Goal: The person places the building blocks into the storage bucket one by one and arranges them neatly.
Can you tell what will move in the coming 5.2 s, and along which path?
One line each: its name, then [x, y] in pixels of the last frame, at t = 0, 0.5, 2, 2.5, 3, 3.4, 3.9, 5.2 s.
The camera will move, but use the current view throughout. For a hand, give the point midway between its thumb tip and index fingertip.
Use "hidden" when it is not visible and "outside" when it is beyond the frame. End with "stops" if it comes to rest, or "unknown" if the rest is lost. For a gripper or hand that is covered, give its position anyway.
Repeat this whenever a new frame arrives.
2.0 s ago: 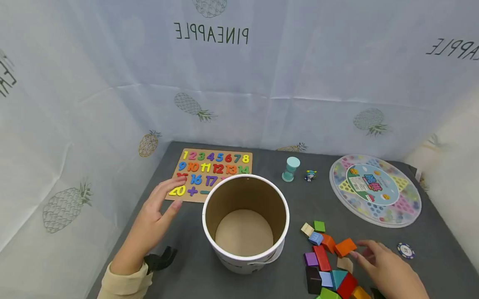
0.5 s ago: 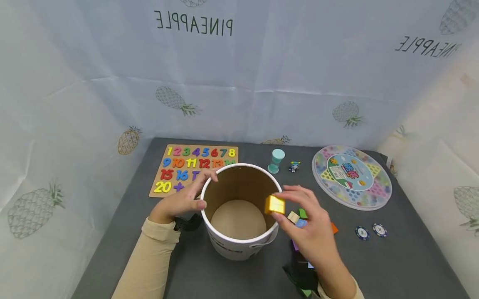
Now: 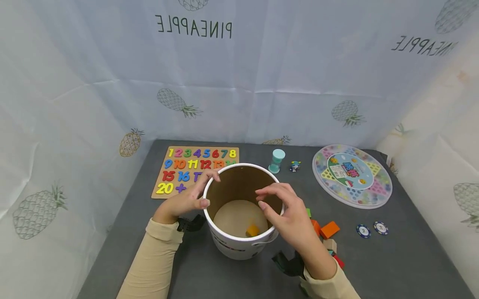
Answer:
orange rectangular block: [330, 230] [330, 230] [302, 206] [258, 196] [240, 231] stops
green square block: [309, 286] [309, 286] [309, 286] [309, 286] [309, 286] [309, 286] [309, 286] [274, 212]
right hand: [259, 202] [325, 210] [302, 209] [260, 202] [256, 201] [301, 233] [303, 292] [273, 219]

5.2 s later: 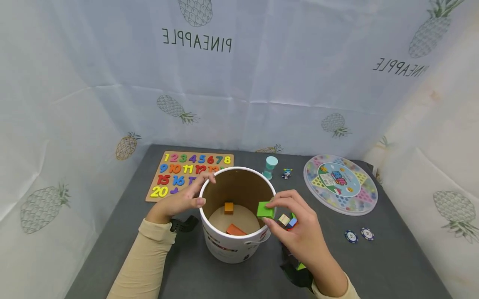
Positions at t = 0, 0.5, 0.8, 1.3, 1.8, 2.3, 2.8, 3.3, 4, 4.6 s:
green square block: [266, 210] [245, 196] [238, 212] stops
black block: [293, 260] [293, 260] [293, 260] [293, 260] [292, 261] [292, 262] [289, 262] [285, 266] [284, 265] [300, 203]
right hand: [266, 216] [244, 199] [248, 201] [286, 224] [277, 266] [285, 272] [289, 270] [279, 272] [279, 270] [301, 208]

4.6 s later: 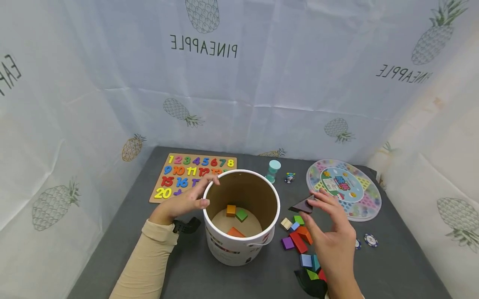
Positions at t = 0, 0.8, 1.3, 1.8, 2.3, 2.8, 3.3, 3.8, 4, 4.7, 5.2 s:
black block: [303, 205] [233, 225] stops
light blue square block: [306, 261] [306, 261] [306, 261] [304, 259] [304, 243] [261, 206] [252, 222] hidden hidden hidden hidden
right hand: [304, 211] [271, 218] [308, 254] [301, 263] [300, 245] [261, 209] [256, 211] [292, 234] [305, 246] [308, 268] [301, 264]

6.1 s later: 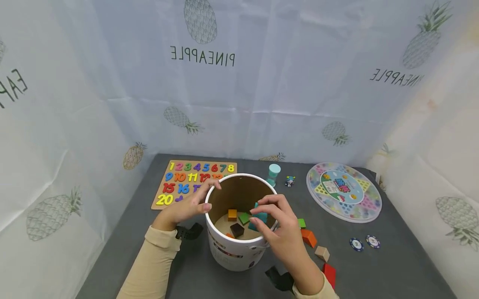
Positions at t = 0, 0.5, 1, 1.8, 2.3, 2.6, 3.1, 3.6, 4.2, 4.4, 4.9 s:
teal triangular block: [260, 214] [252, 235] stops
long lime green block: [311, 286] [312, 287] [313, 287] [300, 245] hidden hidden hidden hidden hidden hidden hidden
red rectangular block: [329, 275] [329, 275] [329, 275] [329, 275] [329, 275] [329, 275] [329, 275] [325, 274] [325, 261] [318, 238] [261, 201]
right hand: [253, 220] [282, 249] [307, 293] [293, 248] unknown

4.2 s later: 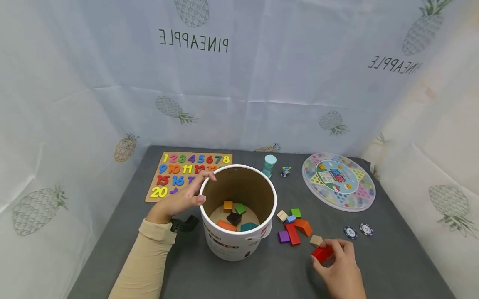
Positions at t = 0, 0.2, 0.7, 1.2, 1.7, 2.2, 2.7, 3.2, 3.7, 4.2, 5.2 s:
red rectangular block: [323, 253] [317, 232] [259, 196] [237, 232] stops
small natural wood cube: [282, 216] [282, 216] [282, 216] [282, 216] [282, 216] [280, 218] [279, 219] [278, 200] hidden hidden hidden
right hand: [318, 257] [313, 236] [257, 204] [256, 217] [285, 219] [272, 228] [273, 222] [276, 203] [253, 213] [282, 213] [279, 238]

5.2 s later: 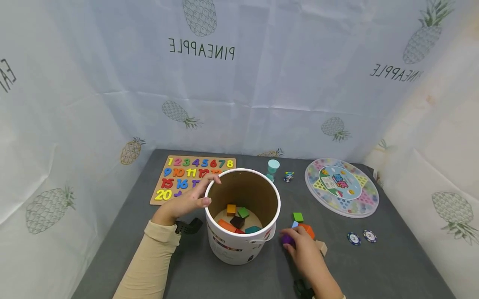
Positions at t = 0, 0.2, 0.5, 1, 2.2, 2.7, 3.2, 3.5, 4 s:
purple cube block: [287, 240] [293, 216] [276, 205] [240, 230] stops
natural wood angular block: [322, 248] [322, 248] [322, 248] [322, 248] [318, 250] [317, 235] [273, 217] [252, 218] [250, 222]
right hand: [283, 242] [290, 219] [276, 207] [264, 213] [316, 255] [315, 239] [268, 219] [247, 218] [254, 219]

